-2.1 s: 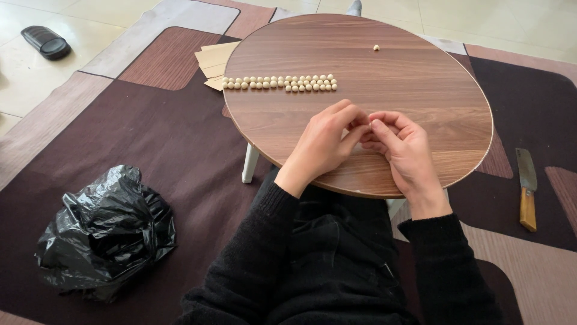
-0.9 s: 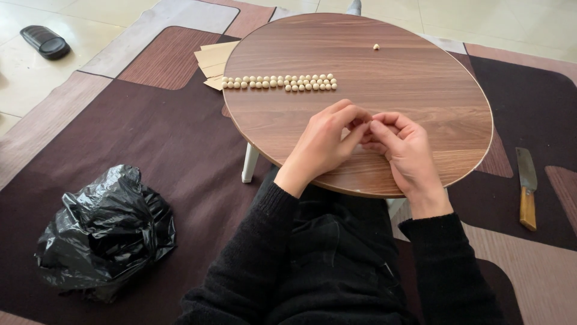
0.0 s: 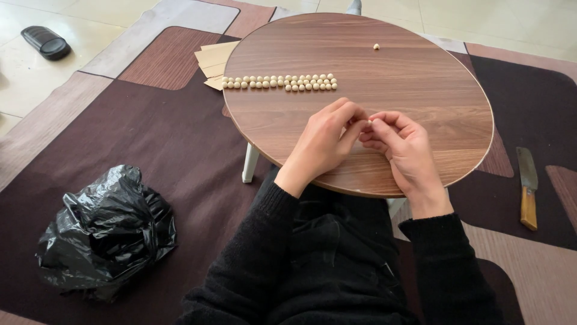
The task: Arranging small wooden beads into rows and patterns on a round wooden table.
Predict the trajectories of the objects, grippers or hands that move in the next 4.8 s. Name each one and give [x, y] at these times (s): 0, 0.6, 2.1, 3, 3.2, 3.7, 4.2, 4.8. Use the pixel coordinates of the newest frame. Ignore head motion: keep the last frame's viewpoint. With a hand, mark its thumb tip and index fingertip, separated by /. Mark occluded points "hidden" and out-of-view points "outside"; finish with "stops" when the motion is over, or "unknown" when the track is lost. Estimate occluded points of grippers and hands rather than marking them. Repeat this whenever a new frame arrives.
right hand: [376, 121]/[374, 118] [376, 121]/[372, 117] [375, 122]/[373, 115] [373, 124]/[373, 115] [372, 124]/[373, 116] [374, 127]/[374, 118] [372, 132]/[366, 120] [372, 132]/[366, 121]

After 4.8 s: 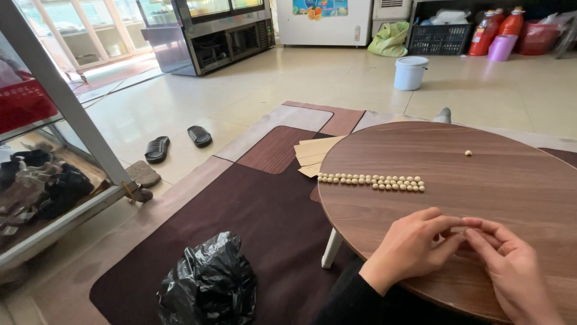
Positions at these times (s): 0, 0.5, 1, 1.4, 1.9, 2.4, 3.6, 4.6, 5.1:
small cream wooden bead: [463, 230] hidden hidden hidden hidden hidden [378, 189] stops
small cream wooden bead: [468, 153] [468, 153] [468, 153] [468, 153] [468, 153] [468, 153] [468, 153] [458, 241] [455, 242]
left hand: [457, 238]/[460, 226] [458, 241]/[462, 232] [370, 184]/[368, 182] [368, 185]/[369, 183] [368, 185]/[369, 184] [365, 181]/[366, 178] [407, 220]/[407, 206] [447, 239]/[452, 228] [447, 240]/[457, 240]
right hand: [472, 236]/[465, 223] [475, 237]/[465, 224] [475, 235]/[462, 224] [475, 237]/[460, 226] [472, 236]/[458, 227] [467, 230]/[455, 222] [475, 166]/[475, 155] [465, 244]/[464, 226] [460, 244]/[460, 229]

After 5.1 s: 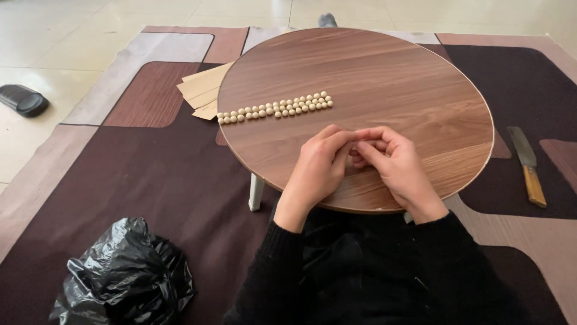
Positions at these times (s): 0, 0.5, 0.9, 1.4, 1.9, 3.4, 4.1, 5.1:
small cream wooden bead: [354, 144] hidden hidden hidden hidden hidden hidden [368, 161]
left hand: [350, 144]/[359, 142] [352, 143]/[355, 136] [365, 147]/[370, 136] [365, 144]/[369, 140] [358, 139]/[365, 132] [361, 130]/[369, 121] [361, 168]/[364, 164] [363, 174]/[366, 168]
right hand: [359, 144]/[357, 130] [353, 141]/[352, 132] [369, 142]/[364, 139] [376, 143]/[368, 137] [368, 130]/[363, 127] [375, 134]/[367, 127] [374, 162]/[371, 156] [375, 163]/[373, 159]

